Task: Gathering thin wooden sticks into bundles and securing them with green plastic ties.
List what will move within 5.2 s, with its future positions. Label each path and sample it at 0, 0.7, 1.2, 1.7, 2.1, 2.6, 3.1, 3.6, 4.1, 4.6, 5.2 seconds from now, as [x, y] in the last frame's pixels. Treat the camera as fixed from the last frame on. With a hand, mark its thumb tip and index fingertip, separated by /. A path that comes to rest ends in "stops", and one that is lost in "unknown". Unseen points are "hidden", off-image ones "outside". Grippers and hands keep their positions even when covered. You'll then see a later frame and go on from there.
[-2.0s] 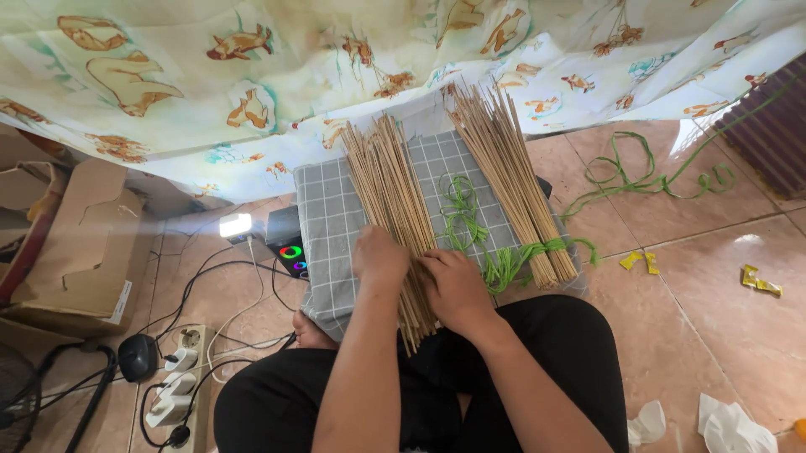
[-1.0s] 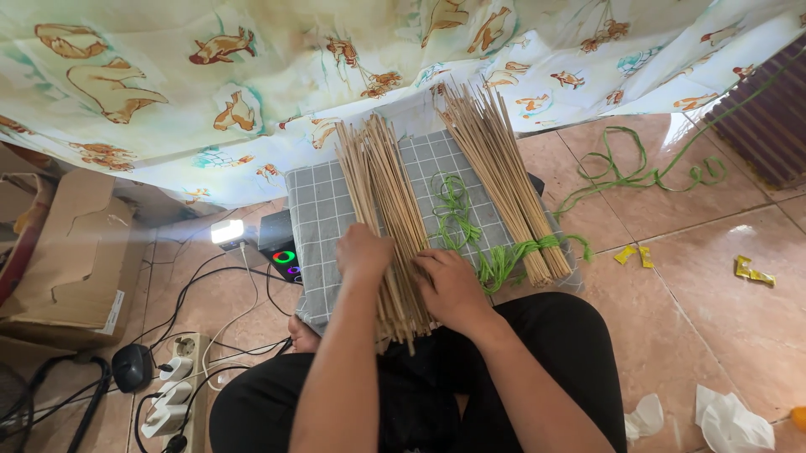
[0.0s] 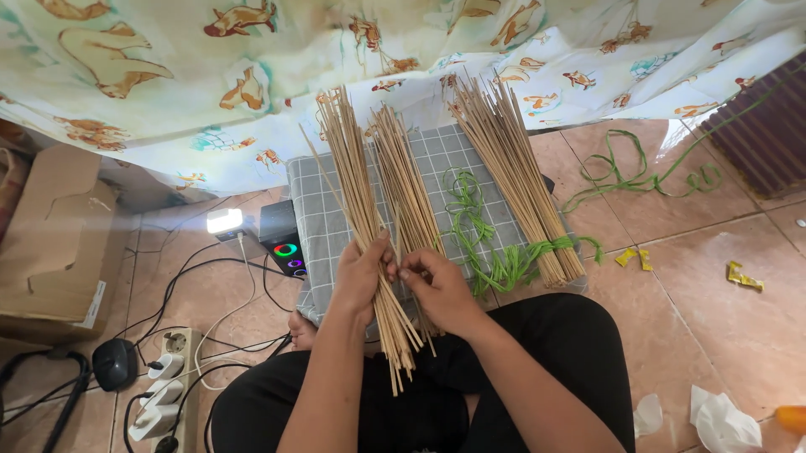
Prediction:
bundle of thin wooden sticks: [366, 229] [363, 210] [275, 170] [303, 140] [315, 144] [321, 144] [398, 137] [287, 138] [220, 150] [284, 154] [324, 164]
green plastic tie: [465, 196] [465, 196] [465, 196] [465, 196] [465, 196] [465, 196] [449, 221] [449, 183] [454, 208] [433, 264] [420, 287]
left hand: [383, 226]/[388, 249] [407, 269]/[401, 248] [379, 242]/[366, 240] [377, 231]/[369, 230] [376, 216]/[372, 215] [379, 229]/[382, 222] [431, 213]/[422, 216] [349, 216]/[349, 213] [311, 223]/[317, 215] [359, 233]/[365, 216] [378, 246]/[387, 233]
right hand: [402, 271]/[398, 270] [419, 276]/[416, 264] [405, 347]/[392, 285] [390, 298]/[385, 266] [432, 270]/[430, 249] [470, 207]/[468, 188] [447, 195]/[433, 194] [541, 173]/[530, 154] unknown

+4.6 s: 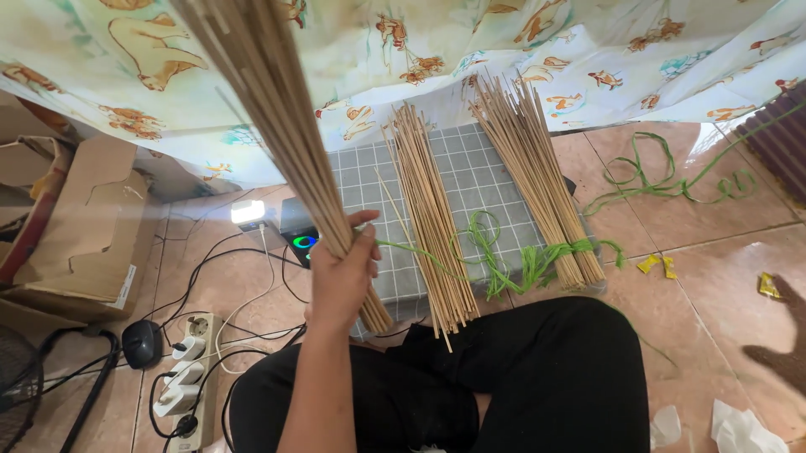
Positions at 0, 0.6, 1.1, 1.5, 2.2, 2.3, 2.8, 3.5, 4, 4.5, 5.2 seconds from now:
bundle of thin wooden sticks: [296, 151] [335, 162] [262, 163] [264, 166] [247, 297] [238, 315] [431, 298] [439, 296] [221, 285] [261, 317] [431, 270]
green plastic tie: [441, 262] [427, 284] [409, 279] [408, 279] [406, 280] [411, 271] [430, 246] [444, 252] [437, 242] [484, 333] [444, 286]
left hand: [367, 230]/[374, 213] [387, 243]/[396, 230] [359, 227]/[375, 229] [380, 235]/[396, 278] [393, 338]/[379, 326] [389, 338]/[378, 320] [450, 325]/[429, 270] [440, 329]/[448, 289] [395, 262]/[392, 258] [445, 337]/[434, 345] [412, 308]/[418, 309]
right hand: [730, 328]/[763, 281] [446, 293]/[435, 295] [469, 251]/[460, 243] [419, 324]/[416, 330] [423, 342]/[433, 329] [439, 334]/[438, 309] [454, 270]/[452, 260] [459, 289]/[461, 286] [488, 345]/[479, 316] [489, 285]/[475, 277] [482, 380]/[466, 378]

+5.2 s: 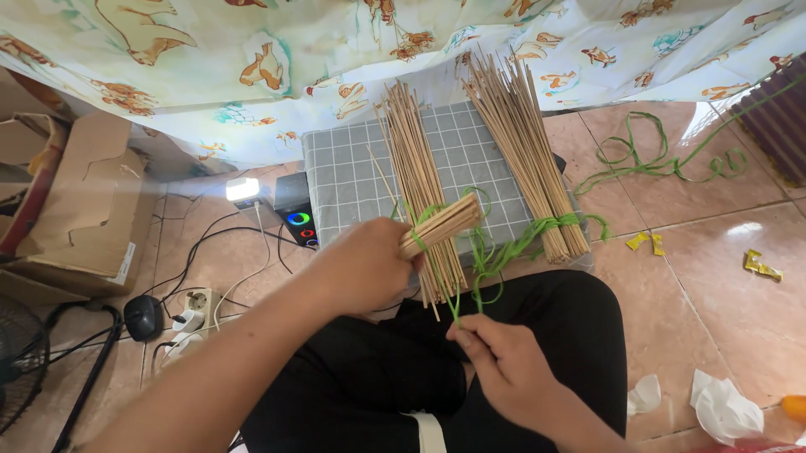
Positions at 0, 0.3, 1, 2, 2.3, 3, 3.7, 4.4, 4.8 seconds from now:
bundle of thin wooden sticks: [422, 234] [246, 276] [245, 290] [266, 292] [262, 295] [285, 356] [255, 334] [249, 362] [402, 295]
green plastic tie: [435, 252] [434, 245] [439, 263] [446, 274] [466, 320] [478, 329] [454, 333] [445, 330] [415, 282]
left hand: [402, 269]/[408, 272] [388, 249]/[386, 247] [400, 257]/[394, 248] [405, 264]/[398, 273] [426, 294]/[417, 302] [445, 329]/[428, 324] [416, 332]/[408, 320] [407, 339]/[392, 334] [409, 291]/[420, 320]
right hand: [467, 340]/[452, 338] [487, 358]/[478, 341] [458, 358]/[451, 356] [446, 342]/[443, 343] [496, 276]/[480, 266] [474, 307]/[463, 298] [505, 325]/[491, 314] [454, 311]/[456, 309] [445, 300]/[444, 316]

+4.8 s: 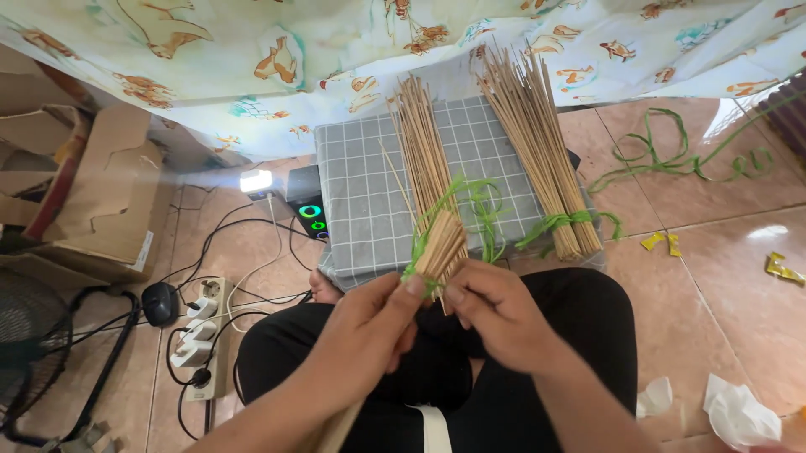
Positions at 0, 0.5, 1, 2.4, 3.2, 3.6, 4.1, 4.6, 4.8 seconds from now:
bundle of thin wooden sticks: [409, 289] [409, 310] [425, 285] [426, 306] [431, 320] [426, 321] [431, 296] stops
green plastic tie: [422, 277] [437, 243] [444, 227] [444, 232] [451, 229] [454, 234] [465, 227] [467, 241] [463, 239]
left hand: [416, 286]/[427, 315] [428, 211]/[450, 242] [445, 165]/[472, 203] [442, 226]/[441, 219] [450, 226]/[457, 221] [455, 234]/[466, 226] [432, 208]/[460, 184] [432, 216]/[440, 221] [434, 216]/[440, 224]
right hand: [452, 296]/[451, 311] [451, 236]/[456, 272] [451, 218]/[462, 255] [462, 237]/[448, 227] [459, 224]/[459, 218] [451, 229]/[443, 214] [452, 229]/[449, 220] [460, 237]/[453, 215] [446, 245]/[448, 229]

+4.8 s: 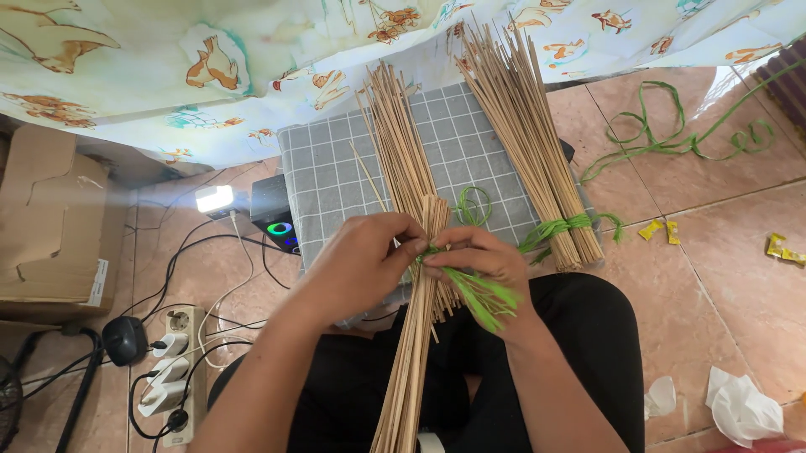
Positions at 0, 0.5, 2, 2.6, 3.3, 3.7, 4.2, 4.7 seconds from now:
bundle of thin wooden sticks: [414, 337] [424, 333] [404, 343] [405, 341] [404, 340] [399, 339] [382, 340] [385, 340]
green plastic tie: [447, 267] [460, 268] [433, 241] [420, 259] [421, 254] [413, 257] [389, 250] [390, 254]
left hand: [412, 245]/[420, 251] [426, 256]/[446, 262] [422, 251]/[426, 246] [414, 251]/[423, 253] [421, 254]/[426, 248] [399, 247]/[405, 244] [374, 237]/[381, 239] [379, 237]/[386, 251]
right hand: [429, 272]/[430, 255] [439, 262]/[442, 248] [439, 257]/[479, 186] [430, 262]/[423, 243] [443, 262]/[445, 276] [450, 261]/[450, 286] [454, 255]/[468, 287] [411, 275]/[384, 272]

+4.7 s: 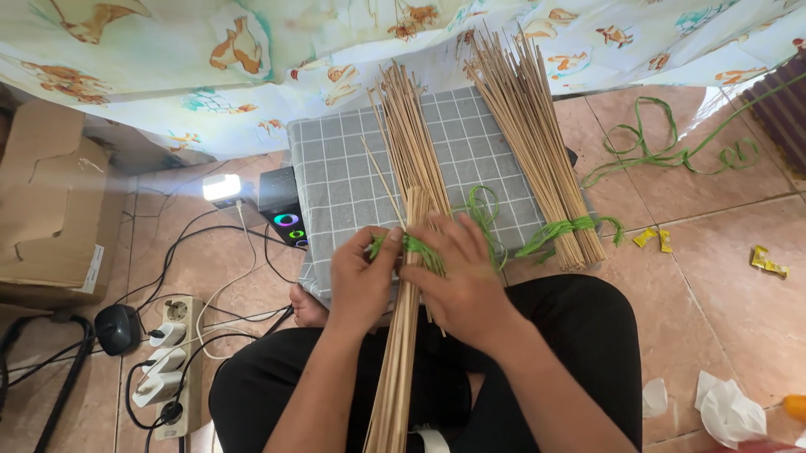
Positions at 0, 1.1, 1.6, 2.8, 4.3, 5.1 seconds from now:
bundle of thin wooden sticks: [402, 330] [621, 165] [536, 139] [544, 144] stops
bundle of thin wooden sticks: [418, 174] [418, 174] [418, 174] [427, 206] [477, 84] [456, 113]
green plastic tie: [411, 244] [679, 282] hidden [568, 196] stops
green plastic tie: [482, 211] [482, 211] [482, 211] [482, 211] [475, 203] [457, 211]
left hand: [394, 230]/[400, 244] [375, 230]/[377, 231] [416, 276]/[389, 237] [414, 258]/[405, 248] [458, 204]/[450, 221] [451, 224]/[437, 225]
right hand: [426, 268]/[400, 263] [656, 272]/[674, 229] [558, 203]/[565, 186] [439, 294]/[441, 246] [420, 215]/[476, 113] [467, 221]/[467, 216]

